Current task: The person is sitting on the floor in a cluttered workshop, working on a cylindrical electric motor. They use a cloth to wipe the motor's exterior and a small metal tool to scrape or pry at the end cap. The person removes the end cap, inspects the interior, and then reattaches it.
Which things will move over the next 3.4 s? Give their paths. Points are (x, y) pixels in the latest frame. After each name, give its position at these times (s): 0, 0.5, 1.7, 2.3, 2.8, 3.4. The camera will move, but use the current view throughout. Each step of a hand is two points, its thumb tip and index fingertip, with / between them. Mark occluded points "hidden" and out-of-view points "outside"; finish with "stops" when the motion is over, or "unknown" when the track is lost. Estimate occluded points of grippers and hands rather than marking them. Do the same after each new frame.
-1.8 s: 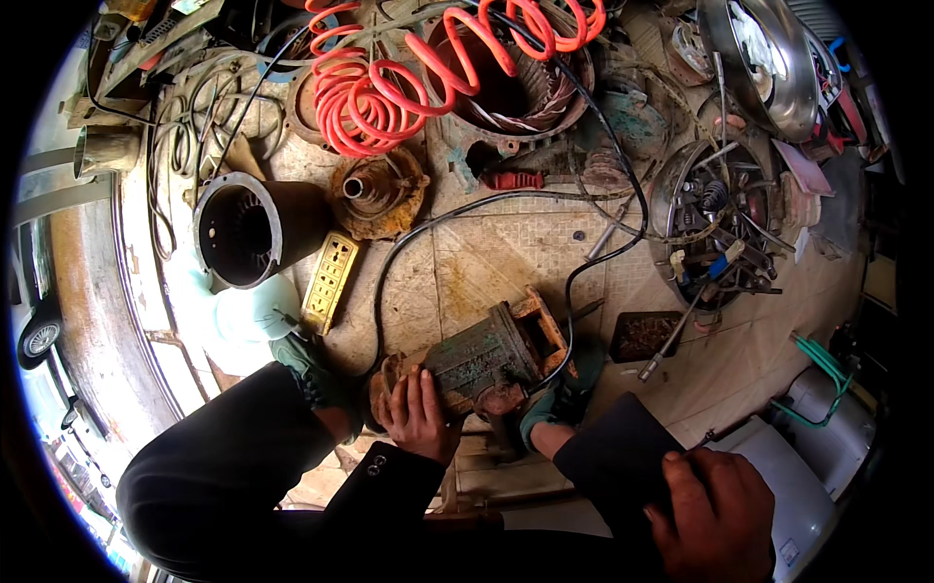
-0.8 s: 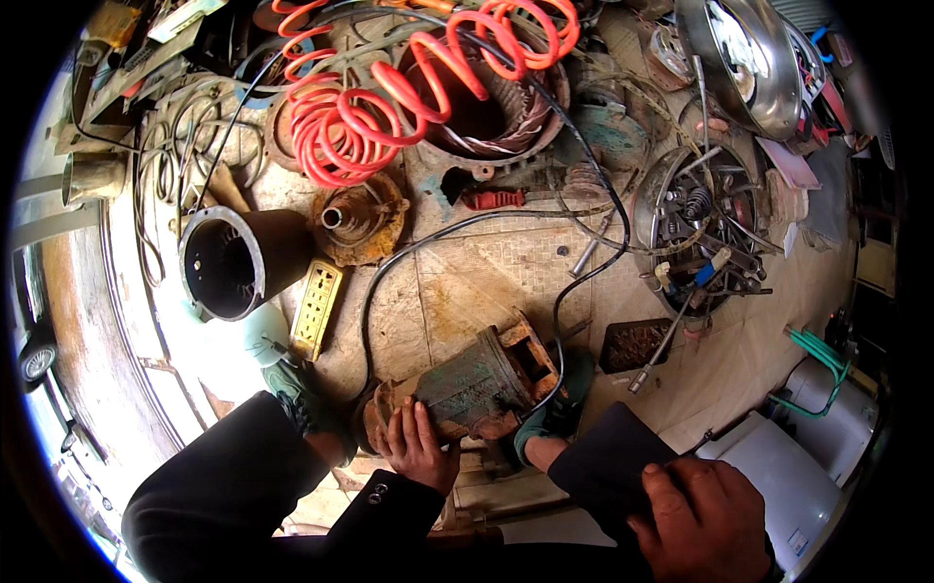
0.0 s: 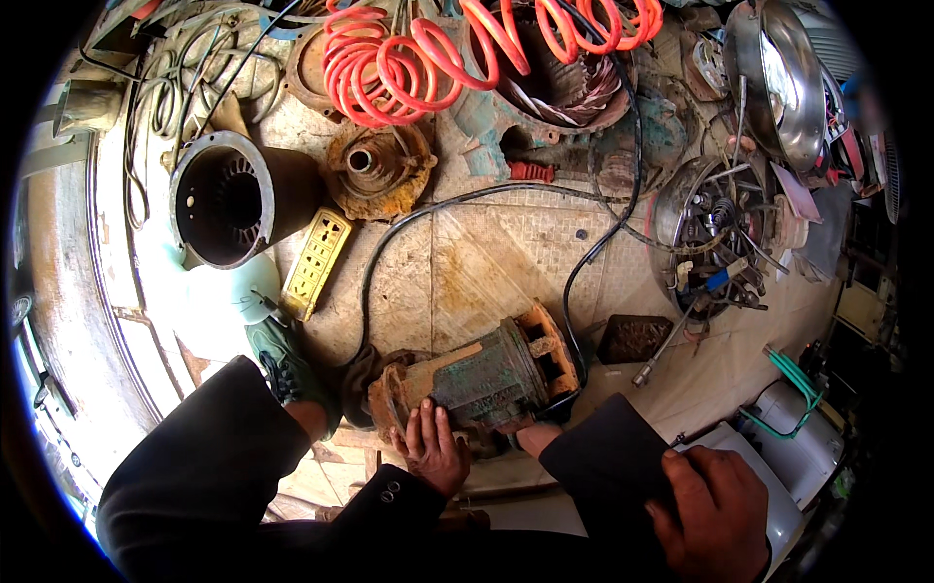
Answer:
rusty green electric motor: (476, 380) (475, 377) (454, 331) (442, 315) (433, 308) (432, 321)
left hand: (457, 442)/(437, 412) (458, 438)/(429, 399) (426, 385)/(386, 310) (415, 361)/(383, 287) (367, 344)/(314, 312) (313, 325)/(340, 306)
right hand: (656, 507)/(670, 455) (657, 512)/(666, 460) (657, 533)/(674, 494) (630, 538)/(653, 497) (597, 298)/(592, 294) (555, 246)/(533, 251)

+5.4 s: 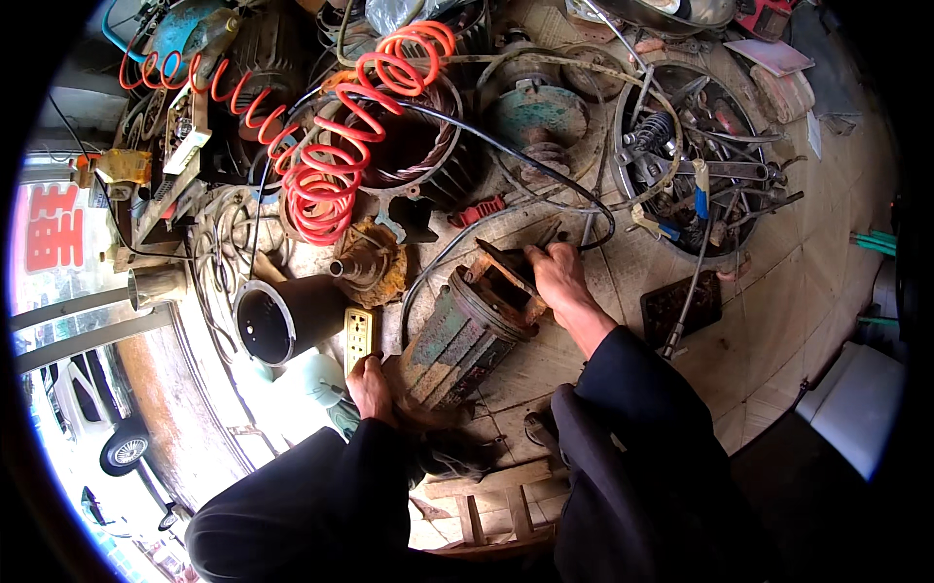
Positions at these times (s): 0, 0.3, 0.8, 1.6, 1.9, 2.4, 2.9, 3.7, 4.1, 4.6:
rusty green electric motor: (463, 335) (461, 334) (452, 330) (457, 344) (448, 348) (458, 341) (459, 335) stops
left hand: (370, 359)/(379, 351) (370, 359)/(379, 352) (368, 344)/(374, 341) (369, 316)/(367, 323) (371, 333)/(368, 333) (386, 351)/(373, 338) (378, 341)/(368, 330) stops
right hand: (525, 248)/(530, 266) (525, 247)/(532, 265) (515, 241)/(525, 254) (558, 280)/(551, 282) (565, 277)/(559, 283) (565, 268)/(563, 280) (559, 259)/(555, 269) (550, 256)/(548, 270) stops

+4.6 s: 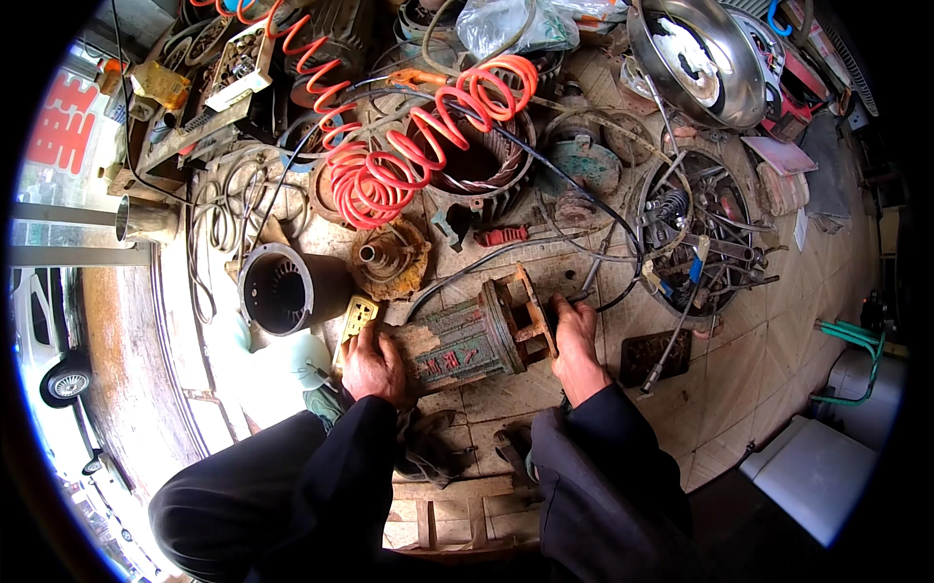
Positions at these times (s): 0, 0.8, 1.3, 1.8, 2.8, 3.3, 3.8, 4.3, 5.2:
rusty green electric motor: (458, 341) (460, 337) (456, 327) (455, 334) (463, 359) (464, 362) (467, 362) (474, 369) (472, 369)
left hand: (384, 337)/(372, 324) (380, 334)/(370, 321) (375, 318)/(369, 312) (378, 328)/(370, 318) (391, 369)/(377, 345) (394, 381)/(380, 354) (398, 385)/(381, 358) (407, 401)/(387, 373) (406, 398)/(384, 374)
right hand: (558, 295)/(553, 305) (551, 294)/(549, 301) (545, 281)/(540, 291) (552, 285)/(548, 300) (564, 316)/(556, 318) (564, 324)/(558, 328) (567, 325)/(558, 331) (572, 333)/(561, 337) (570, 332)/(562, 340)

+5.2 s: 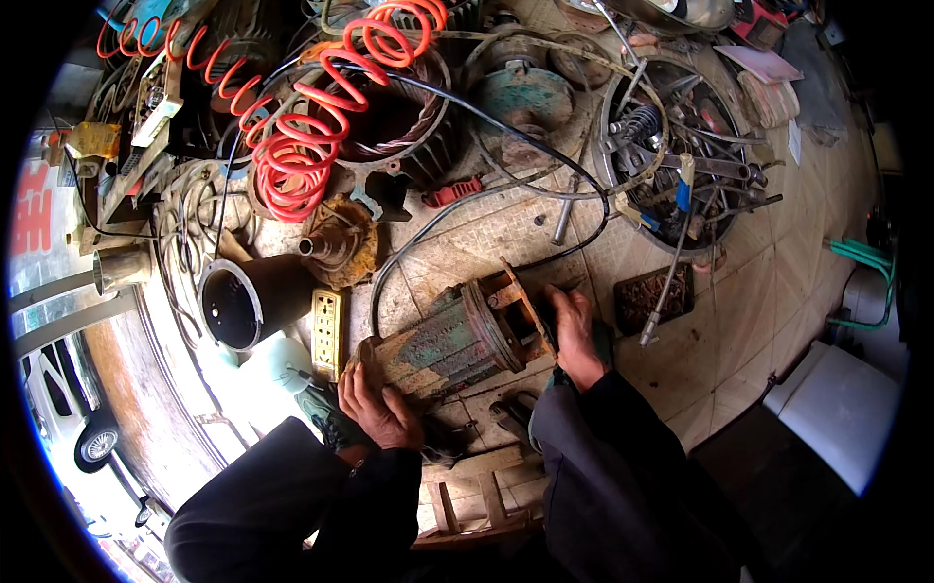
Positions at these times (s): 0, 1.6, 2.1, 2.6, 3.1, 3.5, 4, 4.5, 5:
rusty green electric motor: (448, 344) (455, 354) (419, 315) (418, 327) (440, 359) (447, 370) (458, 380) (469, 381) (461, 379)
left hand: (384, 387)/(357, 366) (355, 362)/(385, 354) (303, 345)/(320, 334) (315, 343)/(333, 331) (347, 389)/(358, 365) (345, 381)/(370, 368) (362, 394)/(376, 377) (373, 397)/(375, 381) (372, 401)/(376, 384)
right hand: (551, 285)/(545, 294) (555, 290)/(556, 307) (521, 243)/(513, 245) (517, 248)/(508, 260) (536, 290)/(530, 302) (546, 301)/(539, 312) (558, 303)/(547, 309) (570, 302)/(565, 311) (556, 288)/(551, 296)

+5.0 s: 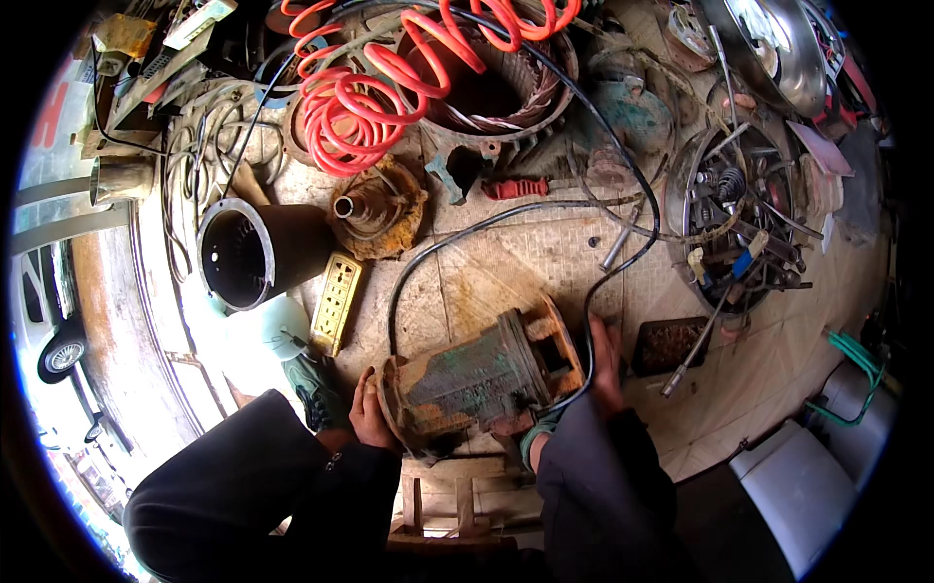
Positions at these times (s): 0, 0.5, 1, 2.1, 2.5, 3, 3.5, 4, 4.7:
rusty green electric motor: (473, 383) (465, 367) (463, 364) (474, 362) stops
dark dirty cloth: (419, 432) (419, 432) (419, 432) (419, 432) (431, 436) (444, 528) (520, 368) (509, 343) (426, 406)
left hand: (368, 383)/(374, 364) (357, 383)/(377, 366) (358, 380)/(384, 364) (368, 359)/(376, 357) (425, 432)/(405, 418) (443, 478)/(451, 437) (515, 354)/(515, 289) (499, 304)/(493, 276) (416, 356)/(391, 331)
right hand: (592, 315)/(581, 320) (573, 280)/(566, 299) (566, 281)/(561, 304) outside outside outside unknown

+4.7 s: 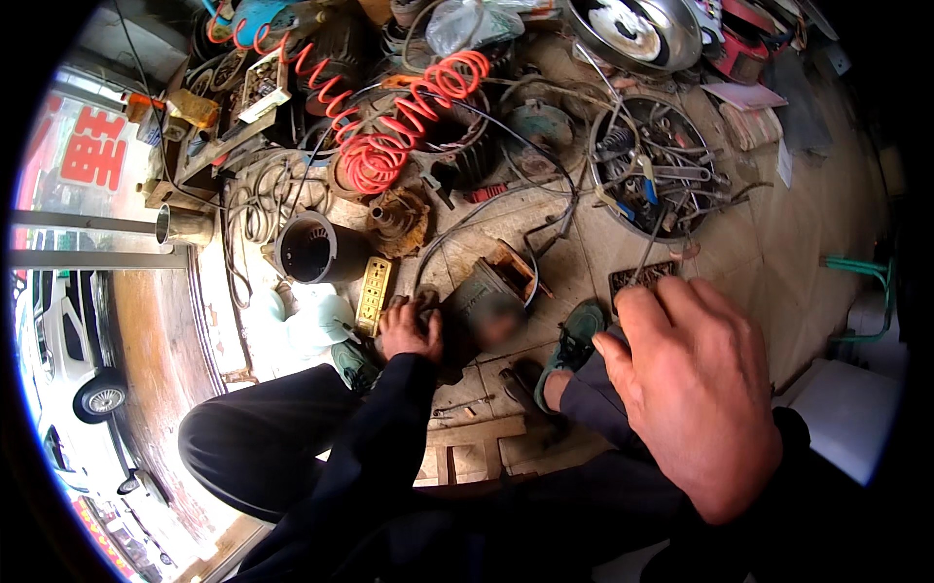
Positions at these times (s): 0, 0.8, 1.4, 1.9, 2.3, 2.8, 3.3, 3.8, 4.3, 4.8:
dark dirty cloth: (442, 335) (433, 309) (435, 309) (436, 308) (439, 307) (430, 331) (252, 337) (299, 366) (310, 370) (312, 369)
left hand: (436, 318)/(417, 302) (458, 335)/(447, 311) (461, 338)/(453, 315) (459, 340)/(449, 314) (453, 328)/(440, 303) (418, 298)/(411, 286) (239, 308)/(230, 276) (299, 347)/(294, 313) (309, 364)/(307, 328) (314, 369)/(313, 330)
right hand: (623, 339)/(643, 337) (611, 372)/(621, 326) (633, 355)/(638, 320) (597, 357)/(601, 317) (535, 404)/(538, 386) (597, 235)/(622, 228) (554, 241)/(579, 230) (579, 254)/(605, 245) (580, 260)/(608, 252) (576, 261)/(606, 253)

